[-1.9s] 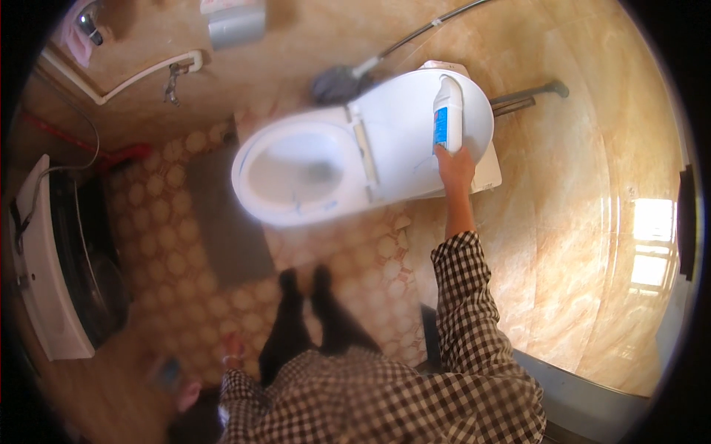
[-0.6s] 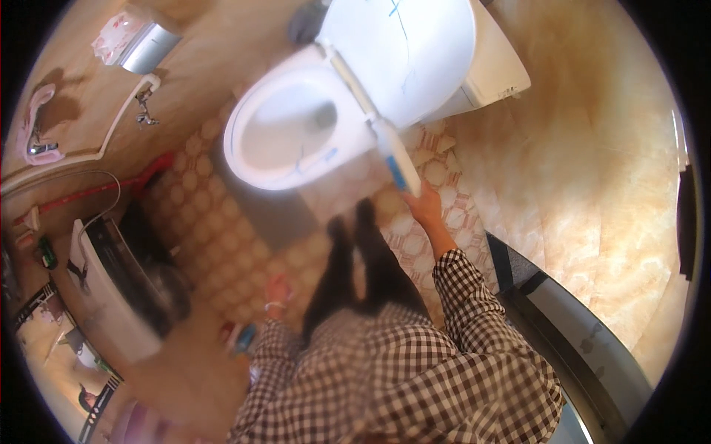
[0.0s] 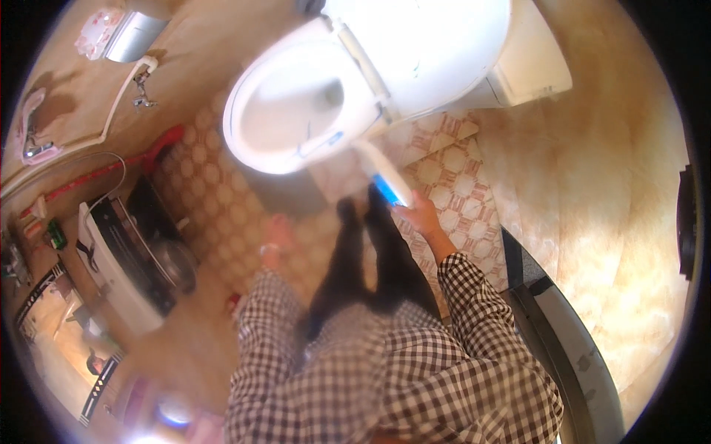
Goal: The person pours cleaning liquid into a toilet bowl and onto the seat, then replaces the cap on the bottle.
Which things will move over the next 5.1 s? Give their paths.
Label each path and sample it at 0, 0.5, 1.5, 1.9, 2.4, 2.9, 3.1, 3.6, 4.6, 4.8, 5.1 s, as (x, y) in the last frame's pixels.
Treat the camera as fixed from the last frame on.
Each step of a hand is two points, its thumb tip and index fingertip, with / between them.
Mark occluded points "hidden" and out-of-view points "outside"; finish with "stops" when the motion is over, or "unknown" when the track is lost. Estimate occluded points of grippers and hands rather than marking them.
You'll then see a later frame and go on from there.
white cleaner bottle with blue label: (384, 175) (382, 173) (357, 160) (350, 169) (385, 184) (331, 181) (322, 178) (315, 175) (325, 71) (344, 63) (323, 56)
white toilet seat ring: (298, 100) (300, 103) (268, 110) (258, 113) (217, 93) (292, 7) stops
left hand: (279, 220)/(281, 219) (247, 151)/(236, 158) (230, 147)/(199, 153) (205, 165)/(185, 165) (156, 154)/(137, 118) (372, 127)/(343, 54) (350, 199)/(343, 166) (308, 276)/(303, 272) (295, 281)/(292, 278) stops
right hand: (393, 208)/(403, 195) (392, 205)/(401, 195) (366, 191)/(378, 183) (361, 201)/(371, 189) (386, 221)/(393, 209) (360, 211)/(362, 188) (351, 201)/(354, 184) (333, 185)/(338, 171) (328, 97)/(342, 91) (340, 84)/(357, 82) (319, 67)/(332, 70)

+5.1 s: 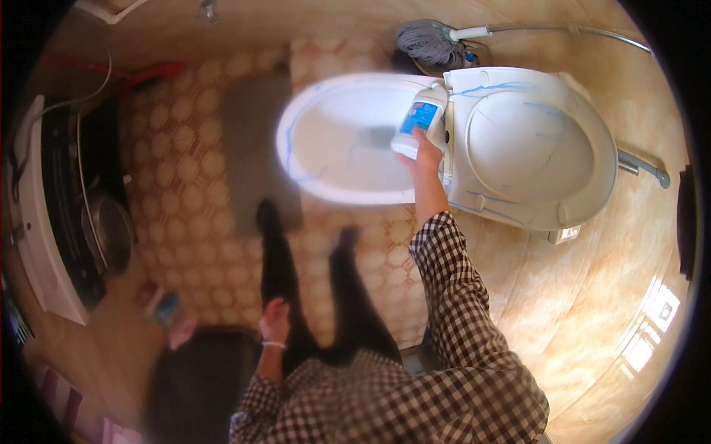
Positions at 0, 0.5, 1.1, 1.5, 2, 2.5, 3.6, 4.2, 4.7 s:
white cleaner bottle with blue label: (420, 120) (426, 182) (395, 232) (424, 222) (427, 222) (370, 232) (380, 208) (394, 215) (352, 215)
left hand: (284, 306)/(281, 301) (295, 308)/(291, 303) (302, 304)/(298, 300) (316, 312)/(311, 307) (304, 340)/(299, 335) (308, 347)/(303, 342) (319, 337)/(315, 334) (306, 341)/(303, 339) (302, 325)/(300, 323)
right hand: (415, 129)/(415, 133) (421, 199)/(416, 189) (396, 259)/(399, 255) (417, 246)/(425, 243) (420, 242)/(429, 239) (379, 254)/(392, 246) (378, 228)/(386, 227) (389, 221)/(391, 217) (357, 224)/(355, 223)

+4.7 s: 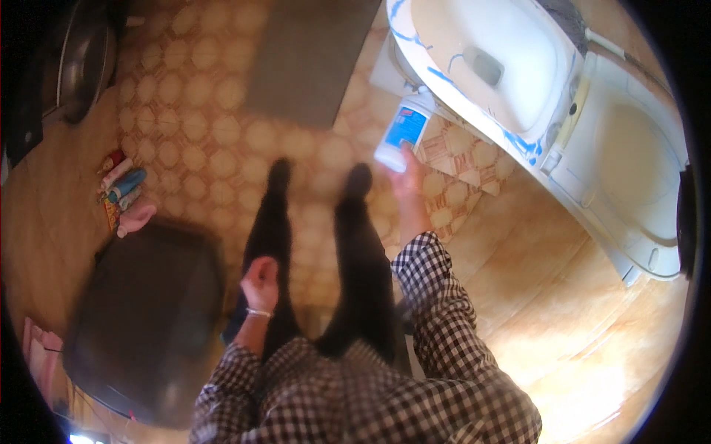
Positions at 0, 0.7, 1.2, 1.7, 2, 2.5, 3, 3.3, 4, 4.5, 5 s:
white cleaner bottle with blue label: (404, 131) (370, 77) (374, 82) (433, 132) (422, 169) (482, 168) (614, 87) (597, 34) outside outside (556, 44)
left hand: (273, 264)/(271, 261) (228, 246)/(226, 242) (188, 237)/(192, 234) (187, 242)/(188, 236) (213, 236)/(210, 230) (272, 183)/(272, 172) (232, 20)/(239, 17) (248, 32)/(252, 25) (338, 53)/(336, 46) (337, 50)/(335, 46) (333, 58)/(329, 54)
right hand: (409, 145)/(399, 143) (367, 89)/(362, 85) (381, 89)/(369, 77) (440, 145)/(424, 127) (431, 197)/(415, 180) (470, 218)/(449, 187) (607, 125)/(599, 103) (619, 75)/(605, 48) outside outside (584, 49)/(563, 35)

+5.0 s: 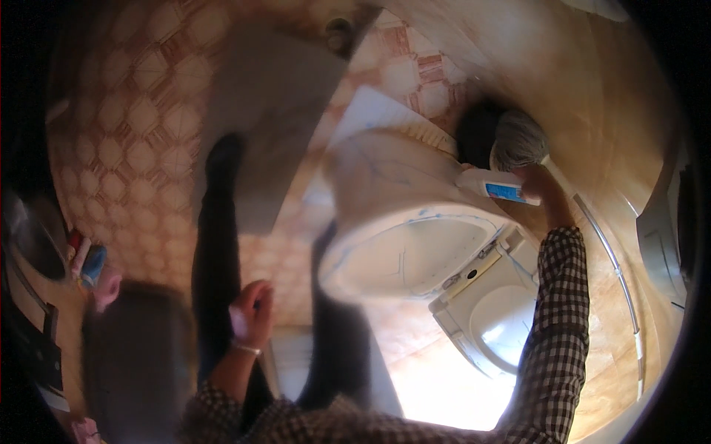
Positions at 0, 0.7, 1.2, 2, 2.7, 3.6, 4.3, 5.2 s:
white cleaner bottle with blue label: (498, 186) (474, 168) (482, 137) (480, 110) (351, 55) (218, 11) (285, 266) (303, 260)
left hand: (270, 292)/(267, 285) (271, 292)/(268, 284) (271, 289)/(267, 282) (267, 282)/(266, 280) (257, 266)/(253, 263) unknown
right hand: (527, 198)/(512, 175) (493, 189)/(495, 164) (490, 161)/(499, 148) (496, 150)/(483, 131) (336, 131)/(330, 96) (270, 213)/(260, 119) (287, 289)/(286, 272) (298, 277)/(297, 264)

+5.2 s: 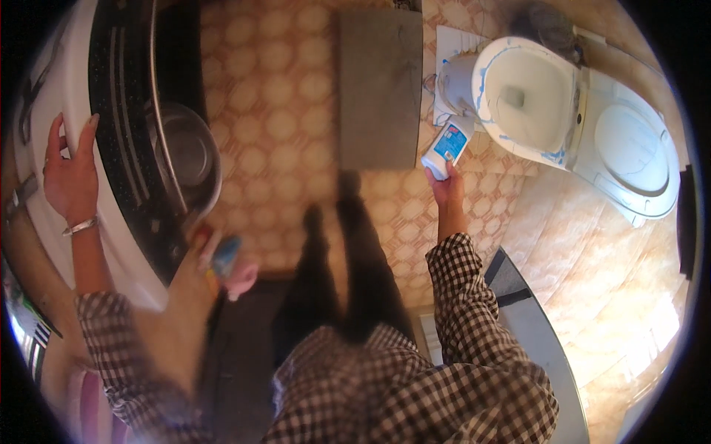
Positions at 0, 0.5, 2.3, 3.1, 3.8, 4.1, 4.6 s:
white cleaner bottle with blue label: (449, 145) (387, 174) (422, 131) (435, 145) (454, 128) (496, 117) (543, 113)
left hand: (90, 125)/(64, 117) (82, 123)/(56, 116) (258, 191)/(256, 189) (261, 213)/(260, 211) (262, 206)/(261, 203) (263, 205)/(263, 204) (245, 197)/(247, 195)
right hand: (449, 160)/(444, 154) (398, 192)/(395, 187) (429, 159)/(441, 148) (438, 167)/(442, 157) (453, 164)/(456, 152) (489, 161)/(499, 149) (538, 153)/(559, 147)

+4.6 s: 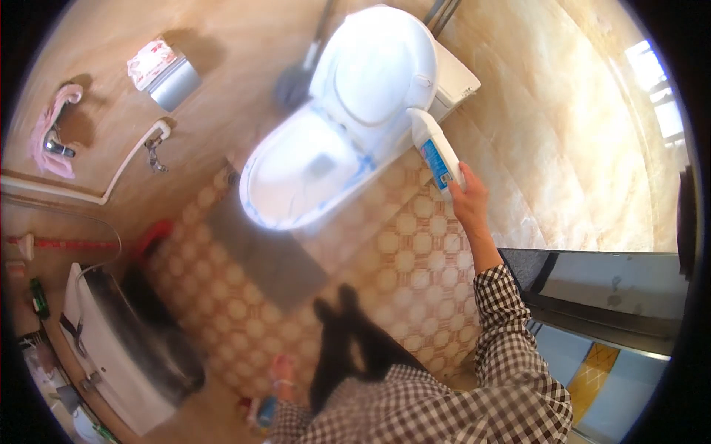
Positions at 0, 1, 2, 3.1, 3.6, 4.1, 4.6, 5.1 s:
white cleaner bottle with blue label: (437, 152) (443, 145) (448, 139) (445, 85) (423, 78) (411, 121) (393, 149) (358, 149)
left hand: (282, 357)/(283, 354) (279, 361)/(279, 358) (278, 356)/(278, 355) (279, 346)/(279, 346) (282, 369)/(281, 365) (295, 378)/(297, 377) (305, 380)/(307, 379) (310, 394)/(310, 394)
right hand: (453, 180)/(463, 162) (462, 174)/(469, 157) (469, 169)/(476, 152) (467, 113)/(473, 93) (439, 98)/(448, 82) (428, 137)/(433, 127) (410, 171)/(411, 158) (374, 157)/(364, 153)

